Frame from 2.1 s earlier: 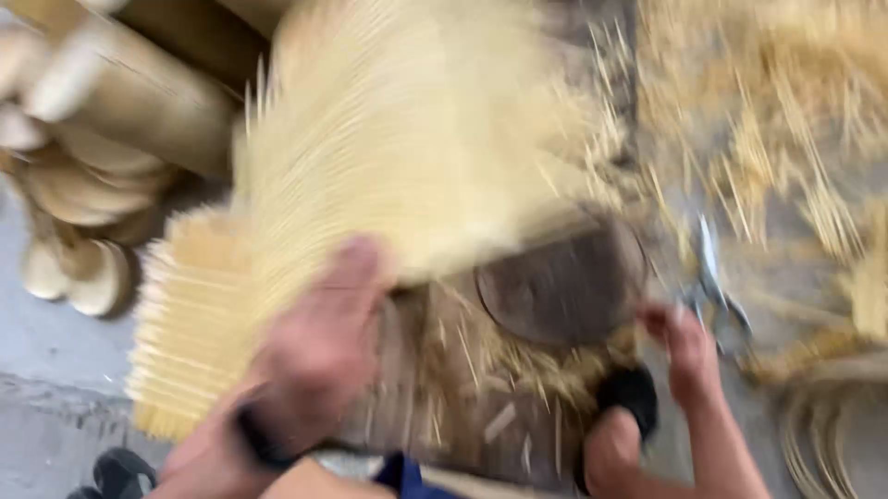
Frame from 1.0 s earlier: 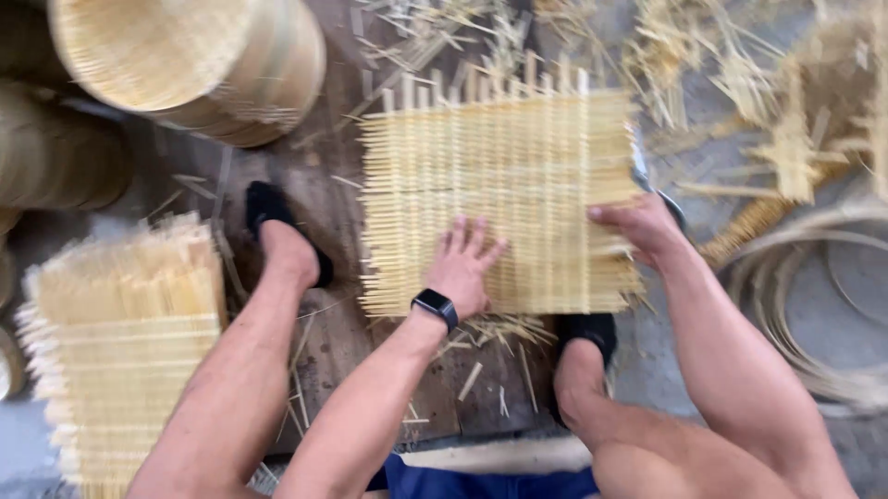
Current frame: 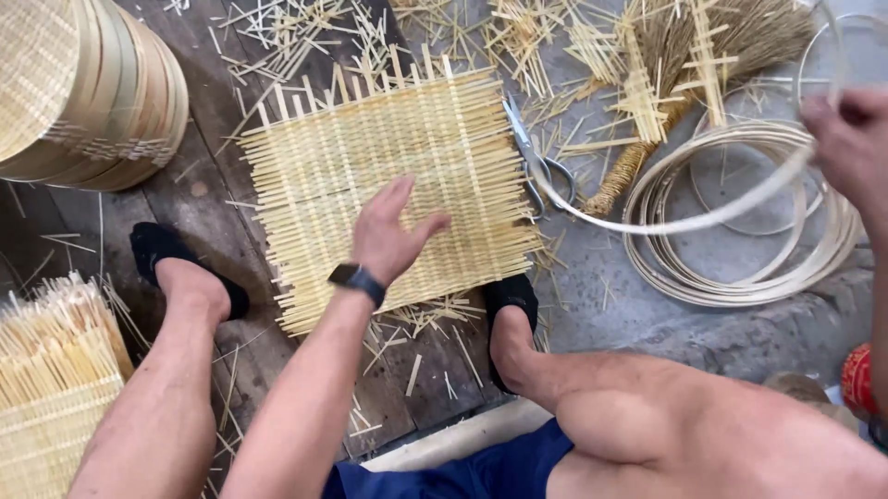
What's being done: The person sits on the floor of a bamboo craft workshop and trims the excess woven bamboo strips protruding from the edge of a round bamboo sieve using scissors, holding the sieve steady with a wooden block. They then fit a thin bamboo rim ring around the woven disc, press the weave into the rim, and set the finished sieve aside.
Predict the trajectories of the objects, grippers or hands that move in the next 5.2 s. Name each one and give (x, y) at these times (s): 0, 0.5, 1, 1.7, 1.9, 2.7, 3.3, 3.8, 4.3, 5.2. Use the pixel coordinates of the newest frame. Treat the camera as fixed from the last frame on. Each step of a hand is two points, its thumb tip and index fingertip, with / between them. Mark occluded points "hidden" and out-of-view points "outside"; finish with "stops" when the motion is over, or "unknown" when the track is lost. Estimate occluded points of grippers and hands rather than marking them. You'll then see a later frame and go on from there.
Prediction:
woven bamboo mat (sieve weave): (388, 191) (388, 191) (388, 191) (388, 191) (388, 191) (388, 191) (414, 203) (433, 199) (428, 210) (429, 216)
thin bamboo rim ring: (680, 104) (446, 125) (389, 163) (403, 207) (407, 214) (414, 214) (428, 223) (441, 219) (441, 223) (444, 235)
left hand: (449, 220)/(409, 174) (264, 154)/(299, 154) (249, 183)/(268, 188) (318, 232)/(309, 231) (322, 238)/(312, 235) (331, 235)/(325, 234) (392, 147)/(386, 116) (398, 118)/(395, 107) (391, 125)/(393, 120) (387, 136)/(390, 126)
right hand: (817, 119)/(810, 126) outside/(552, 40) (486, 102)/(489, 109) (488, 179)/(495, 169) (490, 176)/(496, 168) (501, 175)/(507, 168) (422, 302)/(401, 257) (421, 316)/(438, 290) (448, 299)/(451, 284) (410, 327)/(401, 262)

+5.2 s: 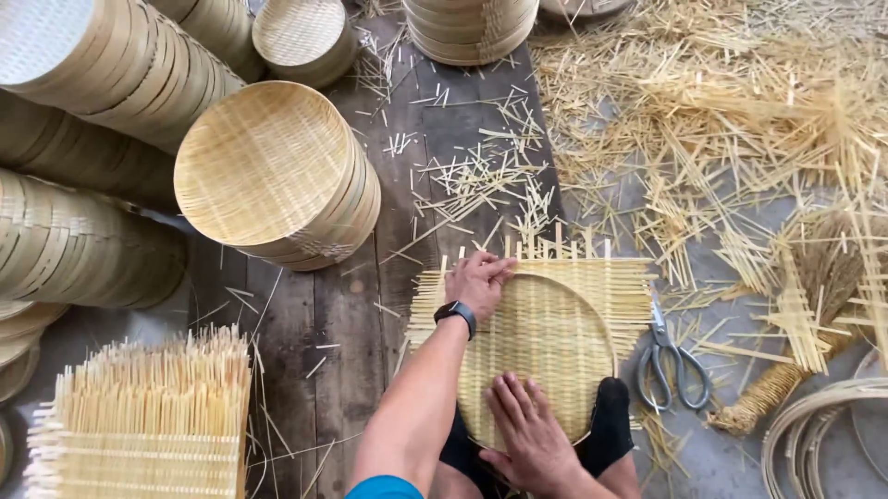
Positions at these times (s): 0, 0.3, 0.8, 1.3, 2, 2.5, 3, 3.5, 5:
woven bamboo mat (sieve weave): (534, 353) (528, 354) (529, 362) (533, 368) (528, 357) (531, 355) (527, 336) (517, 335) (509, 370)
thin bamboo rim ring: (537, 371) (527, 364) (531, 370) (534, 371) (524, 360) (529, 359) (526, 341) (516, 336) (499, 353)
left hand: (511, 272)/(515, 264) (510, 274)/(504, 275) (511, 265)/(499, 281) (511, 268)/(498, 280) (452, 284)/(450, 300) (457, 286)/(453, 302) (454, 339)/(434, 325) (424, 314)/(419, 319) (488, 371)/(447, 326)
right hand: (483, 454)/(494, 386) (530, 289)/(527, 265) (562, 285)/(560, 283) (564, 287)/(568, 293) (480, 270)/(511, 280) (504, 276)/(524, 268) (776, 319)/(772, 313) (587, 328)/(594, 337) (518, 360)/(519, 304)

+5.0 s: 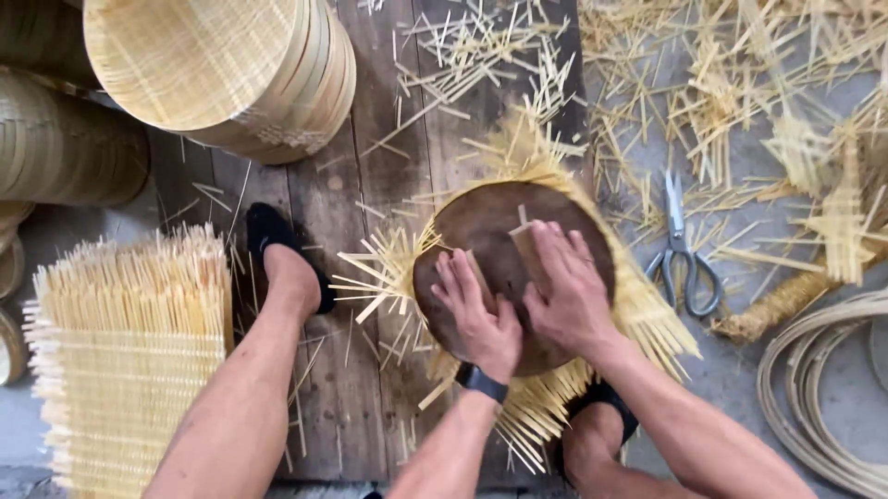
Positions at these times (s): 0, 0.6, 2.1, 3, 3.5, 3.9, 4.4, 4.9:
woven bamboo mat (sieve weave): (524, 294) (531, 295) (523, 281) (509, 284) (510, 284) (517, 286) (508, 282) (503, 279)
thin bamboo rim ring: (513, 277) (533, 287) (528, 271) (521, 273) (520, 284) (526, 285) (517, 283) (510, 286)
round dark wooden mold with handles: (513, 277) (533, 287) (528, 271) (520, 276) (519, 284) (526, 285) (517, 283) (510, 286)
metal scissors: (679, 249) (678, 263) (639, 270) (616, 226) (618, 241) (624, 247) (622, 245) (635, 260)
left hand: (500, 294)/(453, 247) (531, 279)/(524, 235) (561, 302)/(552, 240) (539, 313)/(554, 249) (524, 327)/(553, 276) (570, 331)/(557, 300) (547, 327)/(530, 305) (533, 328)/(516, 309)
right hand: (534, 286)/(541, 224) (663, 313)/(700, 302) (630, 288)/(673, 279) (629, 253)/(662, 230) (638, 265)/(657, 238) (625, 265)/(660, 251) (638, 257)/(656, 247) (653, 268)/(663, 258)

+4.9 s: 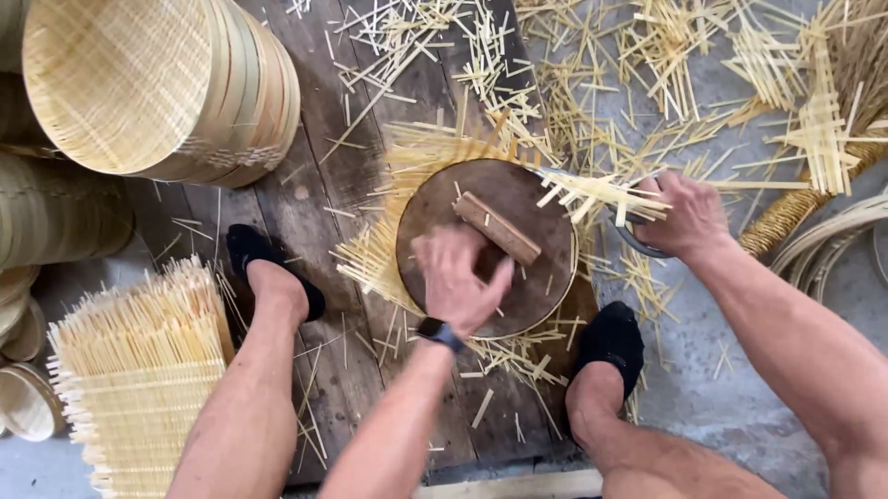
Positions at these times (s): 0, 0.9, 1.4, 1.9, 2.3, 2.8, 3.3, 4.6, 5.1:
woven bamboo mat (sieve weave): (479, 243) (495, 246) (497, 250) (495, 245) (489, 239) (483, 253) (488, 255) (498, 270) (495, 280)
thin bamboo rim ring: (487, 248) (499, 255) (498, 259) (492, 253) (487, 246) (483, 255) (488, 257) (498, 270) (495, 280)
round dark wooden mold with handles: (487, 248) (499, 255) (498, 259) (492, 253) (487, 246) (483, 255) (488, 257) (498, 270) (495, 280)
metal scissors: (617, 201) (610, 189) (592, 192) (577, 182) (594, 189) (576, 185) (576, 185) (691, 183) (691, 183)
left hand: (514, 286)/(497, 270) (545, 300)/(499, 222) (523, 316)/(509, 228) (503, 295)/(511, 237) (537, 283)/(520, 250) (541, 305)/(518, 284) (522, 306)/(502, 302) (552, 196)/(543, 182) (537, 192)/(530, 183)
right hand: (638, 206)/(648, 194) (636, 206)/(653, 197) (607, 209)/(633, 187) (593, 209)/(627, 172) (596, 208)/(633, 181) (585, 214)/(617, 181) (614, 212)/(628, 168) (581, 275)/(589, 267) (582, 277)/(592, 274)

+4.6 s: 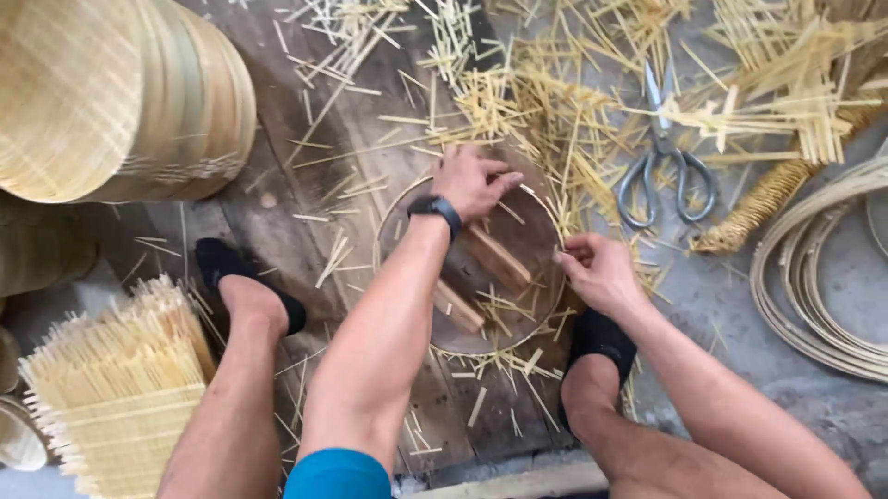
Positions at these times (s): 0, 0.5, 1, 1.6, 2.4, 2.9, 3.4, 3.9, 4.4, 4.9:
woven bamboo mat (sieve weave): (472, 263) (469, 274) (464, 263) (474, 255) (458, 246) (473, 179) (418, 207) (386, 219) (458, 240) (452, 203)
thin bamboo rim ring: (472, 263) (469, 274) (464, 263) (474, 255) (458, 246) (474, 182) (418, 207) (386, 219) (458, 240) (452, 203)
round dark wooden mold with handles: (472, 263) (469, 274) (466, 261) (477, 252) (462, 240) (494, 201) (563, 263) (519, 264) (543, 290) (518, 287)
left hand: (519, 182)/(508, 169) (503, 180)/(496, 171) (397, 215)/(387, 210) (395, 289)/(394, 295) (436, 312)/(432, 311) (419, 270)/(388, 208) (367, 226)/(363, 182) (227, 210)/(265, 211) (422, 228)/(412, 205) (476, 323)/(482, 285)
right hand: (556, 261)/(565, 251) (557, 263)/(567, 259) (548, 286)/(558, 292) (559, 265)/(569, 266) (544, 248)/(572, 216) (476, 229)/(498, 191) (597, 269)/(596, 239) (562, 312)/(543, 290) (595, 308)/(579, 275) (598, 296)/(586, 273)

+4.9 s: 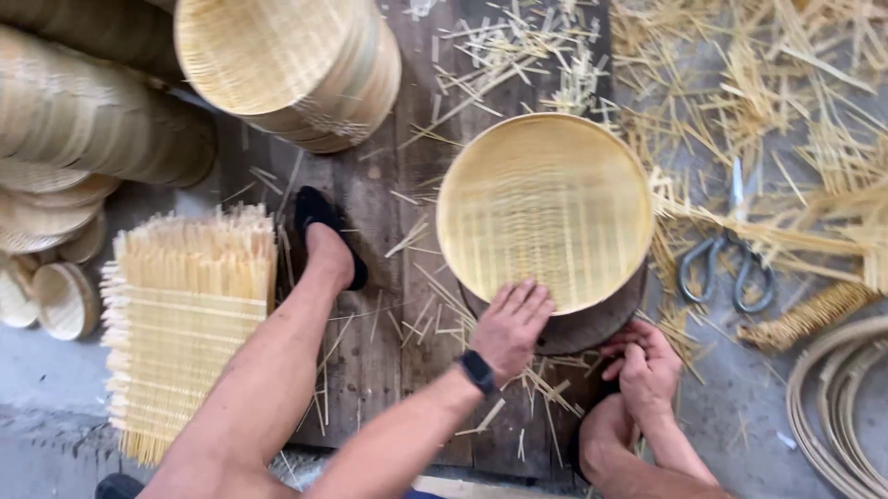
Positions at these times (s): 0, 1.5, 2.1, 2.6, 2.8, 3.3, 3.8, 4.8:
woven bamboo mat (sieve weave): (545, 213) (277, 26) stops
thin bamboo rim ring: (545, 213) (277, 26) stops
round dark wooden mold with handles: (562, 312) (565, 256) (528, 235) hidden hidden hidden hidden hidden
woven bamboo mat: (187, 326) (160, 329) (49, 321) (512, 243) (529, 235) (540, 231) (538, 235) (556, 230)
bundle of bamboo rings: (844, 413) (844, 413) (844, 413) (844, 413) (844, 413) (844, 413) (844, 413) outside
left hand: (525, 325)/(542, 293) (255, 282)/(254, 251) (141, 350)/(148, 356) (494, 344)/(522, 314) (520, 332)/(530, 300) (444, 244)/(437, 235) (451, 246)/(439, 233) (439, 227)/(393, 206)
right hand: (632, 343)/(626, 320) (619, 306)/(612, 323) (580, 318)/(572, 330) (716, 266)/(653, 258) (631, 252)/(632, 242) (635, 254)/(640, 239) outside outside

